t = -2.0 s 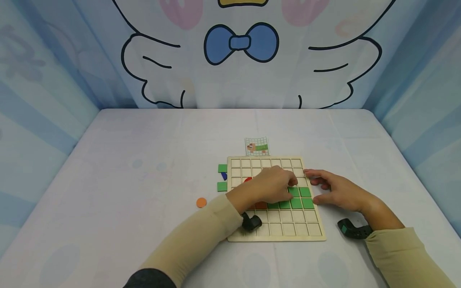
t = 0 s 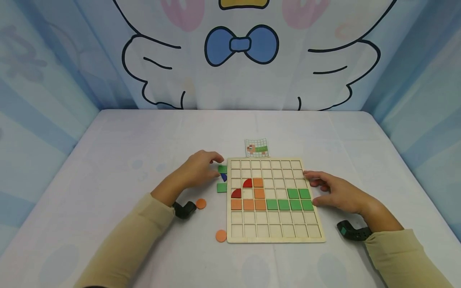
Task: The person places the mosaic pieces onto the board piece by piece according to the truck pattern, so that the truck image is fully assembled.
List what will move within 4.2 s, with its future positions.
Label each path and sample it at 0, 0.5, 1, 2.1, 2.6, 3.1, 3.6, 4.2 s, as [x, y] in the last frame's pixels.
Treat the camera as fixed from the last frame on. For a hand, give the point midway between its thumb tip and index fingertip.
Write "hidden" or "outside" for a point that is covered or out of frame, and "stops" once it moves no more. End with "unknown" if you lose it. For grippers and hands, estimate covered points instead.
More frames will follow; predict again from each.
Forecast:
green square tile: [223, 170] [223, 170] [223, 169] [213, 172] [222, 172] [238, 174] [253, 178] [268, 184]
left hand: [223, 168] [221, 167] [223, 167] [214, 171] [223, 171] [238, 174] [254, 177] [268, 182]

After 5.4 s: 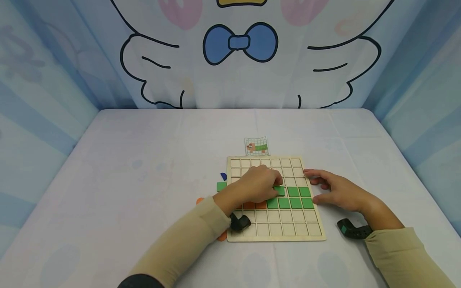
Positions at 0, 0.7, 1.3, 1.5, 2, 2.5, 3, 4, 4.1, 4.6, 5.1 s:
left hand: [281, 187] [282, 188] [282, 187] [281, 185] [264, 176] [243, 175] [229, 175] [223, 186] [222, 186] [221, 185] [226, 181]

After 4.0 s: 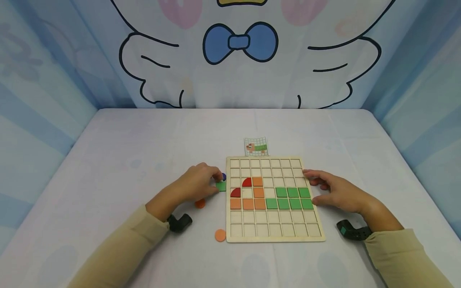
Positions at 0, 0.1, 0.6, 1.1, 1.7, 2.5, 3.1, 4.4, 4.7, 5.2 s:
green square tile: [221, 186] [221, 187] [221, 186] [225, 183] [238, 184] [255, 187] [266, 190] [270, 193] stops
left hand: [222, 186] [221, 186] [220, 185] [225, 181] [238, 183] [255, 185] [266, 187] [270, 188] stops

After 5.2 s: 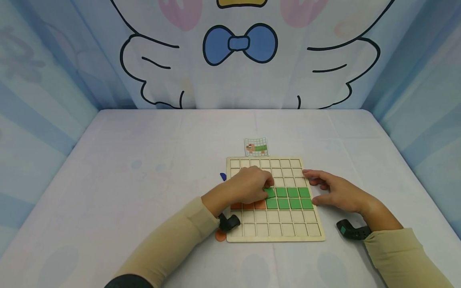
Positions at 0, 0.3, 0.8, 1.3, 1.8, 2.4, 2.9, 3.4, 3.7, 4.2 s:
left hand: [271, 189] [272, 190] [271, 188] [272, 188] [274, 192] [274, 190] [261, 182] [240, 173] [229, 171] [224, 176]

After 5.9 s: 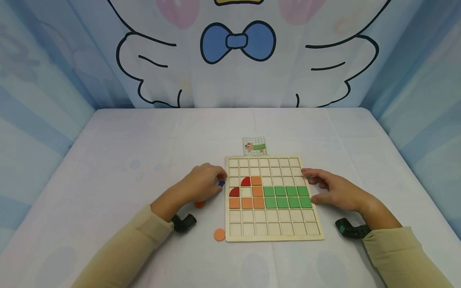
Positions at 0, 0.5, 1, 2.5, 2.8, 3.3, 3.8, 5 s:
blue semicircle tile: [221, 183] [220, 181] [235, 183] [247, 190] stops
left hand: [226, 183] [225, 182] [239, 183] [252, 190] [252, 190] [250, 189] [250, 189] [236, 187]

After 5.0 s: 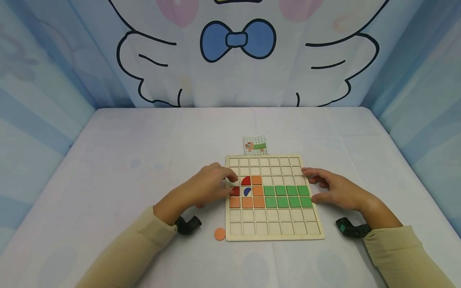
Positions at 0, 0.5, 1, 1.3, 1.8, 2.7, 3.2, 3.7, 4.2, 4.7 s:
orange round tile: [200, 206] [200, 206] [200, 206] [200, 206] [200, 202] [203, 202] [204, 202] [206, 202] [211, 202] [224, 205]
left hand: [236, 186] [219, 189] [205, 195] [202, 197] [202, 200] [206, 201] [207, 201] [209, 201] [214, 202] [228, 205]

